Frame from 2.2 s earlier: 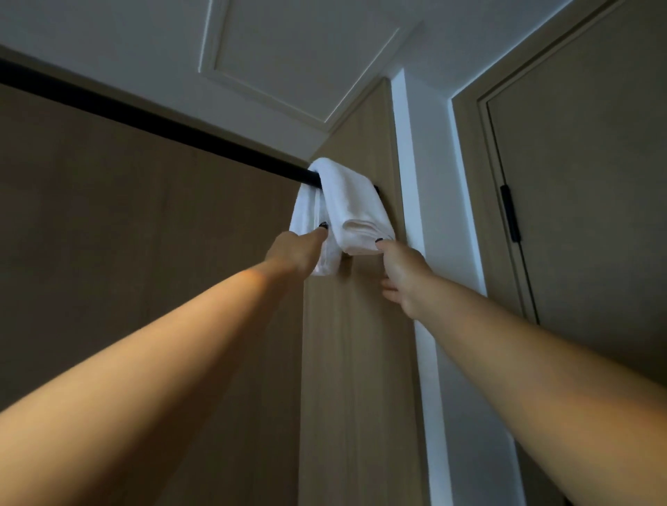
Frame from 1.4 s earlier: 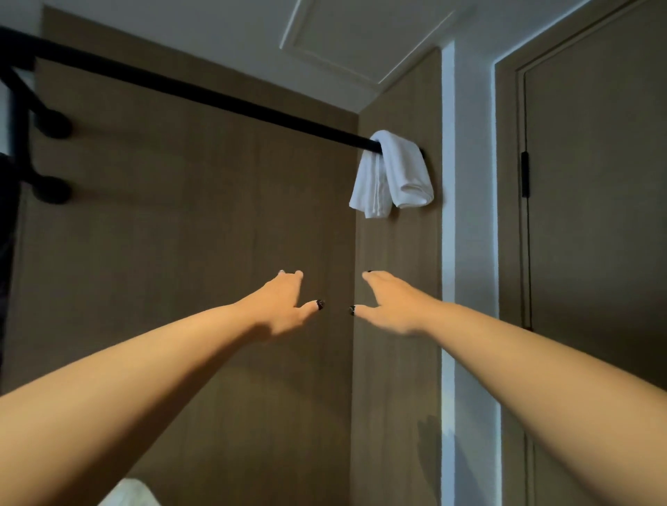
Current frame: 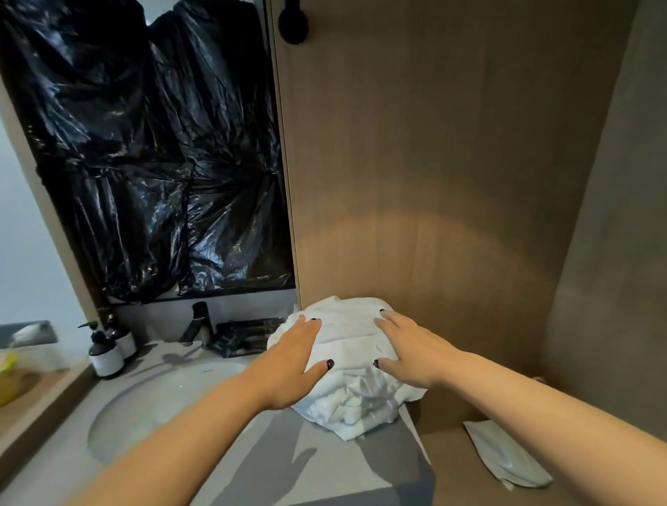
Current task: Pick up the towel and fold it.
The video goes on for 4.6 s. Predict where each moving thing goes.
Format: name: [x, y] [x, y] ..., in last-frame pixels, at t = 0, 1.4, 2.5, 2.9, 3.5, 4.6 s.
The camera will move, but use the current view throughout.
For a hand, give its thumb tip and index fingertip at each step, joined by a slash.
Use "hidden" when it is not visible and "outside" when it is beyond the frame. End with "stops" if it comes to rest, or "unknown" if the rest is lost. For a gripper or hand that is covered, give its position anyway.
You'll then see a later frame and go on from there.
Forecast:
white towel: [347, 349] [340, 331] [289, 364] [324, 384] [293, 481] [320, 495]
left hand: [331, 356]/[319, 313] [307, 288]/[303, 288] [262, 260]/[266, 258] [231, 306]/[221, 320] [280, 398]/[263, 403] [207, 333]/[219, 348]
right hand: [373, 356]/[373, 311] [342, 253]/[342, 258] [306, 286]/[300, 276] [346, 274]/[338, 287] [334, 389]/[333, 410] [280, 421]/[293, 423]

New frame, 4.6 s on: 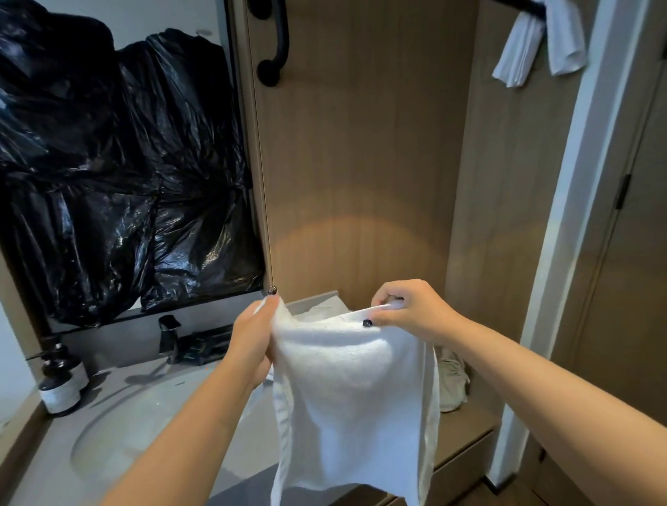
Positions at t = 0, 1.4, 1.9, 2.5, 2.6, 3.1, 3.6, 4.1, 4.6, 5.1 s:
white towel: [354, 402] [374, 420] [377, 393] [395, 436] [391, 432] [394, 464] [357, 484] [356, 471] stops
left hand: [275, 295]/[285, 305] [352, 328]/[339, 344] [342, 348]/[331, 340] [344, 349]/[346, 356] [346, 355]/[347, 362] [339, 381]/[345, 363] [346, 385]/[363, 383] [345, 389]/[358, 384] [344, 384]/[360, 372] [353, 394]/[346, 384]
right hand: [363, 319]/[373, 315] [419, 322]/[406, 327] [429, 322]/[418, 325] [437, 360]/[437, 369] [450, 369]/[449, 379] [412, 387]/[392, 377] [373, 400]/[385, 409] [350, 395]/[349, 395] [355, 379]/[356, 370] [363, 364]/[363, 367]

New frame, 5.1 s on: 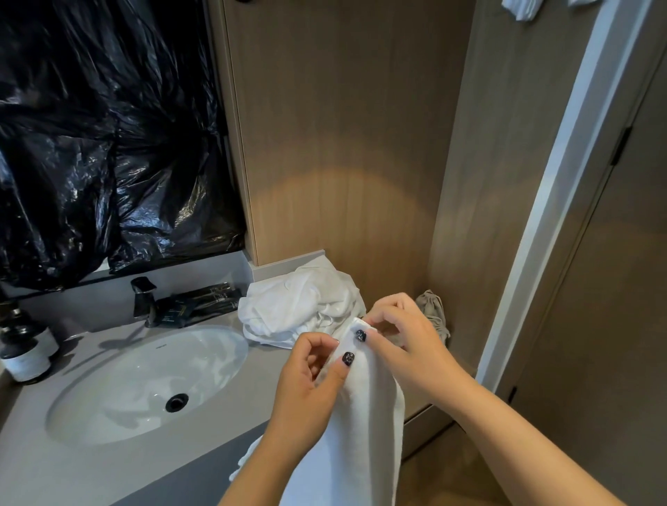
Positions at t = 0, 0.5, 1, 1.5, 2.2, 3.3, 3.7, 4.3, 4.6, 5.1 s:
white towel: [352, 433] [393, 409] [410, 396] [396, 386] [298, 326] [291, 301] [299, 304] [304, 305] [307, 301] [314, 314]
left hand: [349, 358]/[341, 348] [366, 371]/[340, 397] [337, 373]/[337, 393] [288, 372]/[292, 381] [234, 283]/[213, 281] [284, 289]/[279, 276] [284, 289]/[279, 279] [276, 317]/[265, 309] [293, 340]/[280, 323] [290, 359]/[273, 345]
right hand: [359, 327]/[359, 329] [411, 286]/[409, 291] [468, 275]/[468, 286] [479, 291]/[477, 294] [378, 258]/[375, 256] [297, 280]/[298, 269] [311, 275]/[317, 264] [302, 305]/[301, 287] [307, 340]/[299, 312] [319, 369]/[315, 351]

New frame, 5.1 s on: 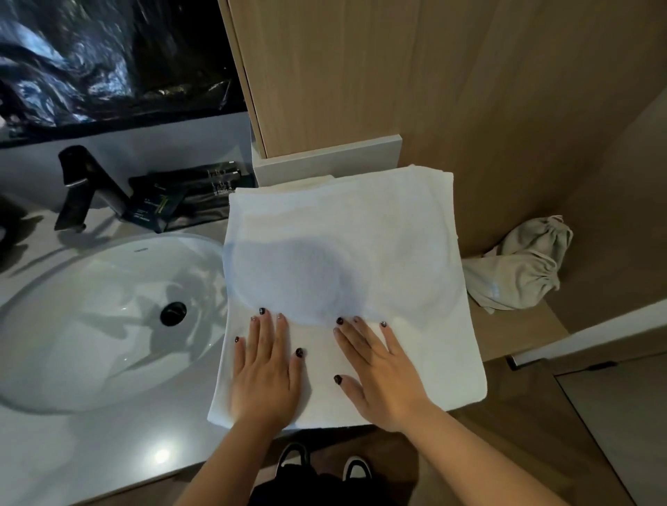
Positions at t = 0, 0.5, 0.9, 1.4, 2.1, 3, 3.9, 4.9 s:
white towel: [346, 297] [351, 310] [343, 313] [323, 331] [306, 343] [323, 317] [339, 259] [339, 251]
left hand: [295, 349]/[273, 313] [269, 372]/[242, 333] [249, 388]/[231, 365] [228, 407]/[240, 407] [162, 408]/[176, 408] [150, 366]/[158, 359] [186, 200]/[201, 226] [234, 189]/[245, 198]
right hand: [340, 372]/[341, 330] [407, 369]/[417, 322] [346, 429]/[350, 406] [278, 420]/[284, 415] [458, 436]/[514, 440] [519, 431]/[511, 414] [488, 192]/[477, 198] [468, 191]/[457, 186]

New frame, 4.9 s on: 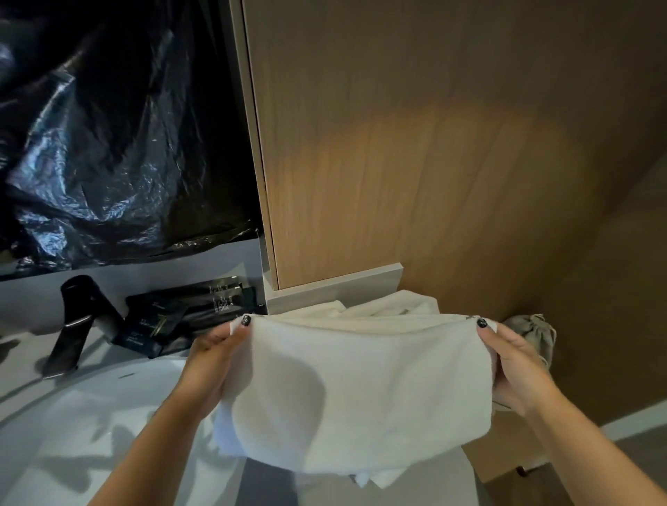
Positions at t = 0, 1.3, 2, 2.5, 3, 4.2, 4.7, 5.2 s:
white towel: [356, 391] outside outside outside outside outside outside outside
left hand: [248, 325]/[258, 334] outside [132, 500]/outside outside outside outside outside outside
right hand: [476, 328]/[464, 320] outside [399, 467]/[402, 492] outside outside/[337, 488] outside outside outside

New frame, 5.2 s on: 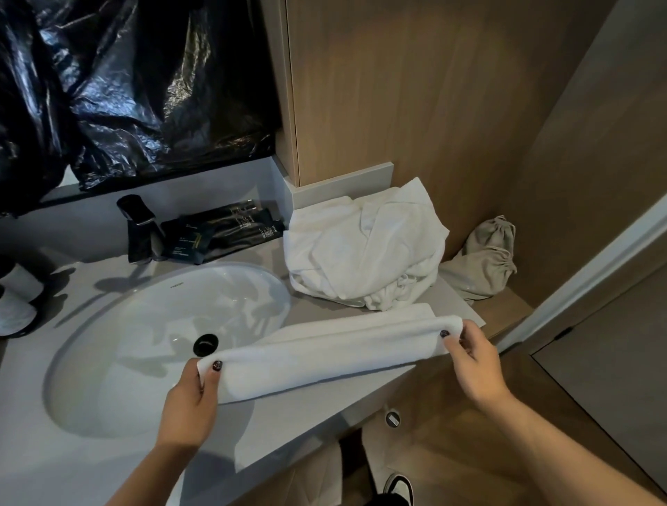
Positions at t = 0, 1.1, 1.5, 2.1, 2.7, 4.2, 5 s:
white towel: [331, 353] [336, 359] [336, 362] [337, 360] [343, 360] [361, 401] outside
left hand: [212, 363]/[214, 365] [230, 356]/[224, 378] [232, 356]/[222, 372] [315, 364]/[308, 334] [302, 363]/[278, 337] [382, 379]/[369, 375] outside
right hand: [447, 335]/[442, 328] [435, 330]/[441, 340] [435, 325]/[441, 338] [340, 363]/[338, 337] [384, 347]/[399, 311] [411, 369]/[413, 362] outside

